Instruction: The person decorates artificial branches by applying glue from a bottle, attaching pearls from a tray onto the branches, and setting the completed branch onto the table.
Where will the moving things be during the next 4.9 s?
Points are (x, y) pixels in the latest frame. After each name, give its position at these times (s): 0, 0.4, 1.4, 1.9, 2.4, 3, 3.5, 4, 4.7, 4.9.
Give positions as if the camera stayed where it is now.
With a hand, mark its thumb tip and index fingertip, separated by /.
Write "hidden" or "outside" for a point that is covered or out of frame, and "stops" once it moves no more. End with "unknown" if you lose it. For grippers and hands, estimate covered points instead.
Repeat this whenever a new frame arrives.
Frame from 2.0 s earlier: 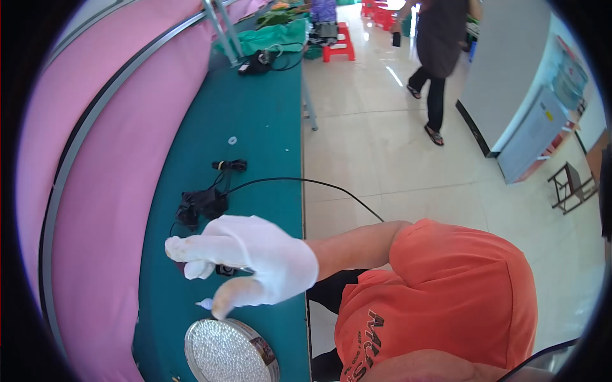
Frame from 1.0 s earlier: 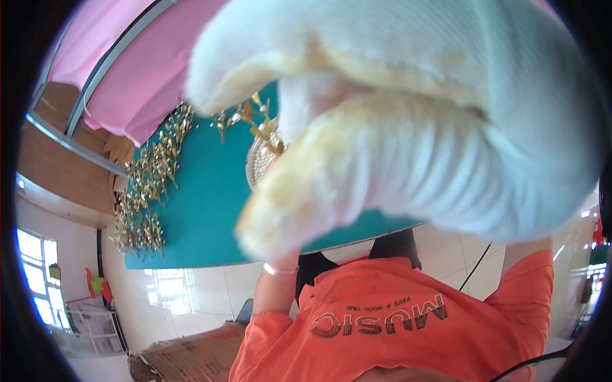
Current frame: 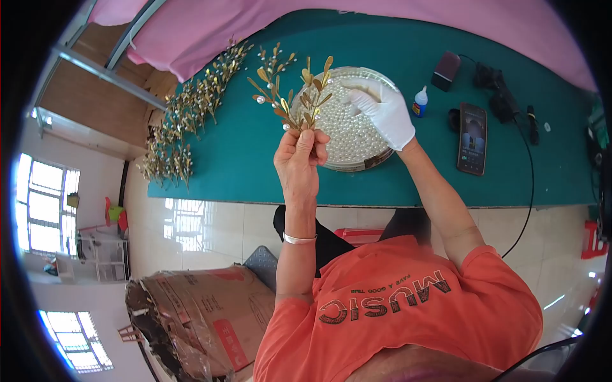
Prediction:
gold leafy branch with pearls: (297, 103) (267, 120) (241, 137) (267, 117) (305, 94) (327, 87) (328, 86) (333, 85) (340, 87) (340, 87)
white pearl bead: hidden hidden hidden hidden hidden (357, 89) (365, 90) (365, 85) (372, 89) (373, 89)
left hand: (307, 130)/(313, 129) (279, 149)/(294, 142) (244, 163)/(256, 156) (268, 140)/(276, 142) (301, 116)/(305, 123) (326, 113)/(321, 111) (326, 112)/(320, 110) (330, 110)/(323, 106) (336, 113)/(327, 108) (335, 114)/(327, 108)
right hand: (350, 94)/(343, 84) (363, 93)/(363, 81) (397, 93)/(394, 76) (352, 128)/(357, 128) (357, 100)/(354, 94) (358, 95)/(353, 83) (370, 90)/(359, 85) (375, 89)/(362, 84) (373, 91)/(367, 91) (373, 91)/(368, 93)

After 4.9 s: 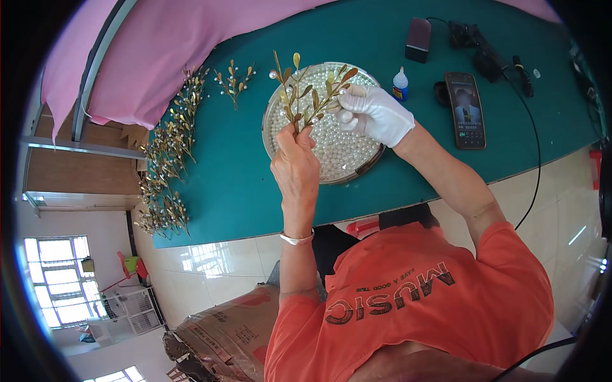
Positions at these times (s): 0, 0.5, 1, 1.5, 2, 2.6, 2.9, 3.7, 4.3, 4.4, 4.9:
gold leafy branch with pearls: (304, 98) (306, 101) (306, 102) (305, 103) (304, 105) (305, 105) (304, 104) (303, 103) (297, 108) (295, 107) (284, 113)
left hand: (309, 131)/(297, 127) (308, 133)/(296, 131) (308, 134)/(294, 131) (308, 134)/(293, 133) (308, 137)/(293, 137) (308, 137)/(294, 139) (308, 136)/(293, 138) (304, 137)/(295, 138) (297, 138)/(299, 142) (294, 138)/(298, 142) (282, 141)/(292, 148)
right hand: (343, 94)/(338, 98) (344, 95)/(340, 97) (344, 95)/(338, 97) (346, 94)/(337, 100) (343, 98)/(335, 101) (342, 98)/(331, 101) (342, 98)/(333, 100) (339, 96)/(334, 99) (326, 116)/(319, 107) (328, 113)/(321, 101) (310, 116)/(305, 97)

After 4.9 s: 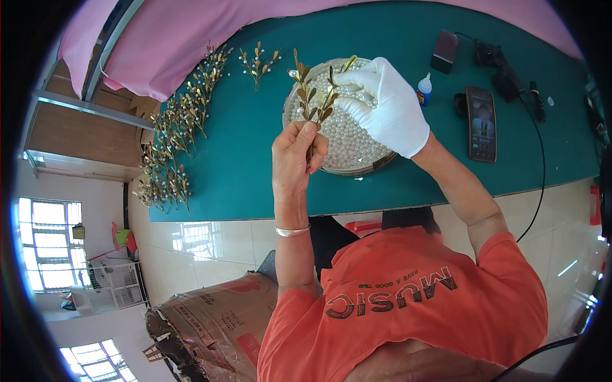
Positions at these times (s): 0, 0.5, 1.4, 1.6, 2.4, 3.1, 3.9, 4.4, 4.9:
gold leafy branch with pearls: (315, 95) (269, 109) (276, 117) (285, 113) (308, 98) (310, 97) (318, 97) (315, 97) (312, 97)
left hand: (309, 122)/(317, 131) (276, 135)/(290, 136) (281, 140)/(289, 146) (288, 138)/(296, 142) (315, 129)/(315, 132) (316, 129)/(309, 129) (325, 129)/(317, 128) unknown
right hand: (345, 100)/(343, 81) (377, 122)/(366, 110) (364, 125)/(363, 122) (352, 114)/(346, 104) (364, 101)/(355, 91) (365, 96)/(354, 90) (366, 95)/(356, 87) (372, 88)/(354, 83) (369, 89)/(354, 83)

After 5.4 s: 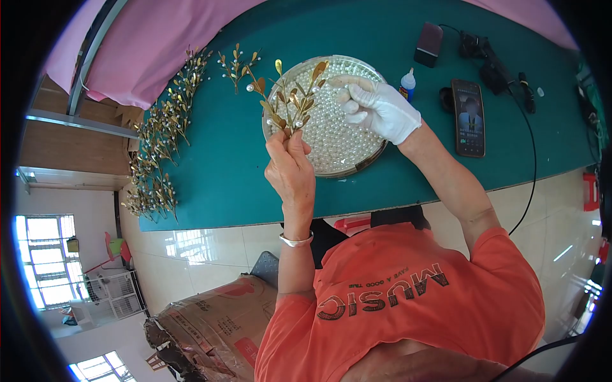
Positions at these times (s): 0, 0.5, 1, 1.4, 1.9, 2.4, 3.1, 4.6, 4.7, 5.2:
gold leafy branch with pearls: (290, 102) (301, 102) (308, 101) (311, 100) (312, 100) (315, 101) hidden (312, 100) (306, 100) (282, 107)
white pearl bead: (346, 87) (333, 92) (338, 92) (345, 90) (346, 92) (348, 93) (353, 90) hidden hidden hidden
left hand: (297, 134)/(290, 133) (308, 134)/(298, 133) (315, 133)/(305, 131) stops
right hand: (354, 85)/(333, 83) (345, 96)/(333, 90) (343, 102)/(333, 96) (342, 102)/(337, 96) (343, 104)/(338, 97) (345, 106)/(342, 101) (346, 98)/(337, 101) (342, 101)/(337, 102) (345, 103)/(339, 95) (346, 137)/(333, 119)

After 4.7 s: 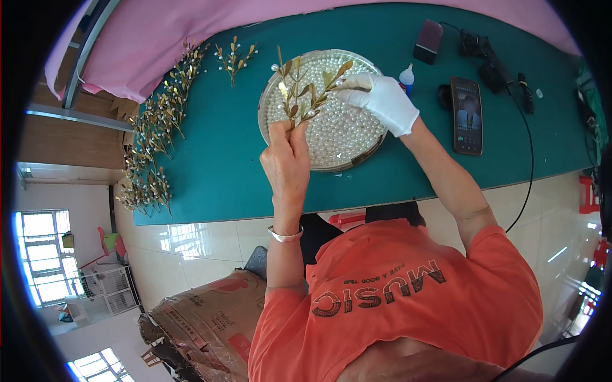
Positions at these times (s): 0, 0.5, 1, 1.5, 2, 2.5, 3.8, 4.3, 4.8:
gold leafy branch with pearls: (303, 93) (278, 99) (270, 103) (266, 107) (261, 109) (264, 105) (271, 103) (282, 103) (288, 99)
left hand: (302, 127)/(292, 128) (282, 131)/(278, 135) (275, 133)/(274, 136) (272, 133)/(272, 138) (266, 137)/(267, 139) (271, 133)/(271, 137) (276, 131)/(278, 136) (283, 132)/(281, 136) (292, 130)/(290, 136)
right hand: (343, 97)/(337, 88) (343, 131)/(330, 112) (341, 130)/(334, 123) (332, 150)/(312, 145) (329, 141)/(322, 135) (329, 118)/(321, 103) (328, 108)/(327, 100) stops

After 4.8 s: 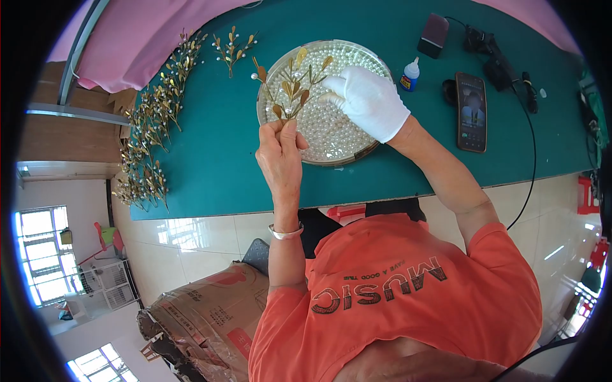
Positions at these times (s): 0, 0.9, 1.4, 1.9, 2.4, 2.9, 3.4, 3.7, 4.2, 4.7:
gold leafy branch with pearls: (289, 91) (306, 90) (296, 93) (294, 95) (303, 99) (305, 94) (300, 94) (300, 95) (306, 91) (266, 98)
white pearl bead: hidden hidden (330, 80) (326, 80) (339, 81) (342, 76) (335, 77) (334, 76) (341, 73) hidden
left hand: (293, 123)/(291, 129) (305, 123)/(304, 127) (302, 127)/(295, 128) (299, 128)/(293, 130) (310, 132)/(303, 135) (311, 127)/(306, 135) (307, 130)/(301, 134) (308, 131)/(302, 134) (311, 125)/(305, 132) (275, 129)/(275, 136)
right hand: (327, 101)/(331, 89) (338, 89)/(344, 81) (332, 94)/(342, 83) (334, 101)/(336, 86) (337, 100)/(340, 89) (335, 104)/(337, 91) (337, 97)/(340, 87) (337, 95)/(341, 85) (340, 96)/(340, 88) (330, 99)/(325, 86)

